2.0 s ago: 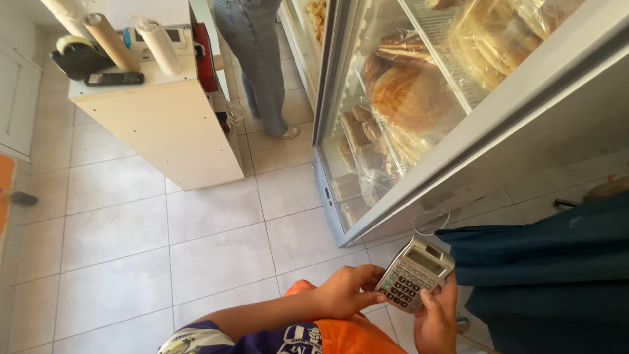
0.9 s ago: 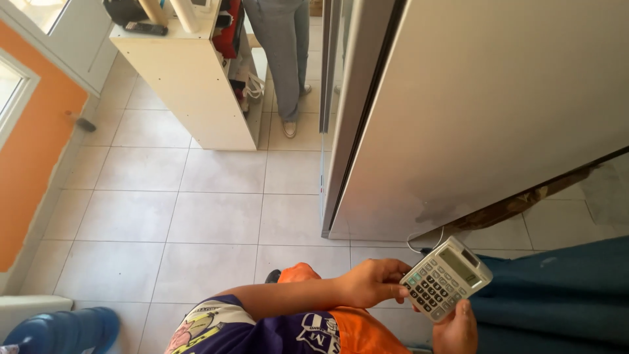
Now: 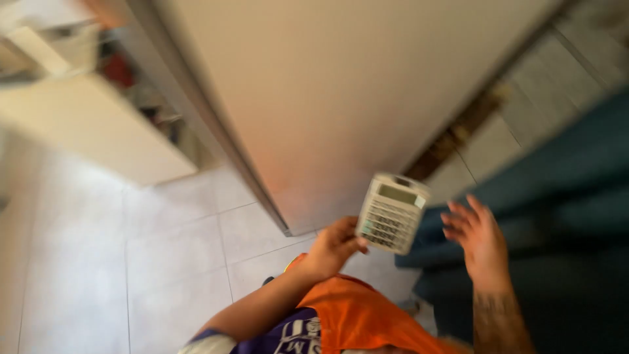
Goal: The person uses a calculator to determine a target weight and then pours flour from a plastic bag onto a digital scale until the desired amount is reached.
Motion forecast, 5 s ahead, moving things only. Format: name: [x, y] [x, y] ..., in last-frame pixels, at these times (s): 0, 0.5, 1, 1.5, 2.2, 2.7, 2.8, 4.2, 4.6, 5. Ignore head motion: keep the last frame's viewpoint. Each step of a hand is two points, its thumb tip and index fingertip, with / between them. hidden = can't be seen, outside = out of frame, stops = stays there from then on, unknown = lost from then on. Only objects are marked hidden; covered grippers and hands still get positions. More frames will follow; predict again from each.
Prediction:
silver calculator: [392, 213] outside outside [625, 310] outside outside outside outside stops
dark teal curtain: [555, 236] outside outside outside outside outside outside hidden hidden hidden
left hand: [368, 241]/[367, 221] outside outside outside outside outside outside outside outside outside
right hand: [486, 211]/[469, 199] outside outside outside outside outside outside outside outside outside

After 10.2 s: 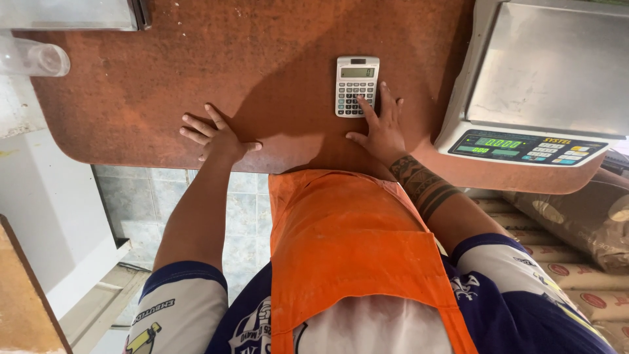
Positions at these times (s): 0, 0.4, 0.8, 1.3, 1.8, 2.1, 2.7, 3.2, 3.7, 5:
right hand: [347, 135]/[359, 93] [346, 133]/[361, 91] [352, 132]/[364, 97] [354, 136]/[357, 109] [346, 130]/[350, 102] [340, 126]/[347, 94] [355, 134]/[366, 105] [358, 139]/[365, 107] [355, 139]/[355, 109] [380, 122]/[399, 89]

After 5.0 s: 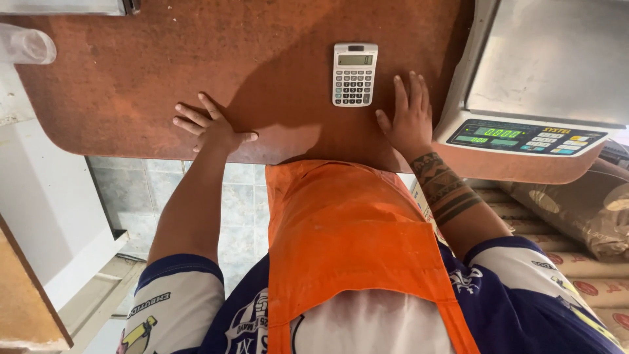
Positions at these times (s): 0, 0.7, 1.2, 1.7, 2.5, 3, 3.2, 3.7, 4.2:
right hand: [378, 111]/[398, 77] [364, 127]/[368, 98] [345, 127]/[353, 90] [341, 131]/[349, 100] [357, 116]/[374, 84] [374, 111]/[399, 83] [381, 102]/[408, 78] [373, 100]/[403, 70] [375, 100]/[398, 72]

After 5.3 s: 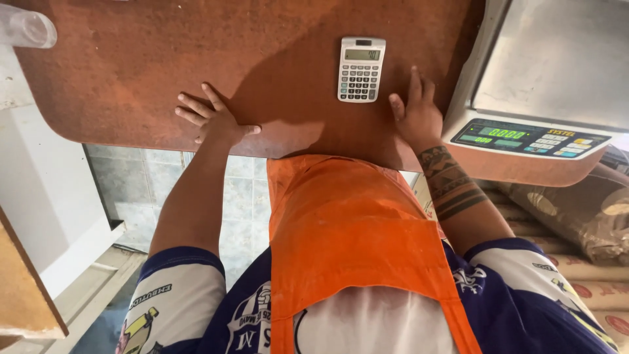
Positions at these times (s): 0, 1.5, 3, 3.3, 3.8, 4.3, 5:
right hand: [393, 95]/[416, 68] [392, 102]/[411, 84] [407, 102]/[436, 68] [406, 106]/[429, 71] [398, 113]/[415, 87] [411, 100]/[435, 71] [389, 107]/[416, 80]

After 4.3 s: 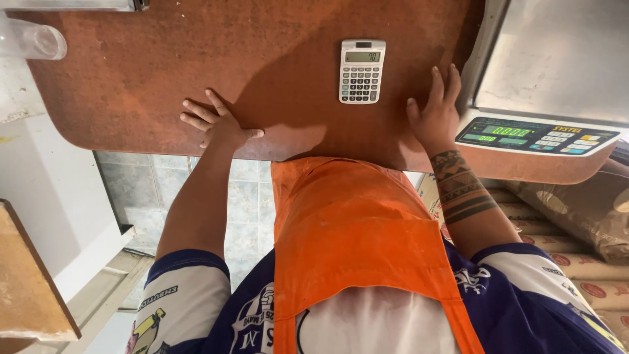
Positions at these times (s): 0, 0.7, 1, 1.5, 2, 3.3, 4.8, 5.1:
right hand: [412, 100]/[435, 70] [390, 107]/[416, 80] [389, 113]/[409, 90] [396, 105]/[419, 77] [391, 110]/[411, 85] [390, 114]/[406, 89] [389, 110]/[413, 74] [392, 106]/[412, 72]

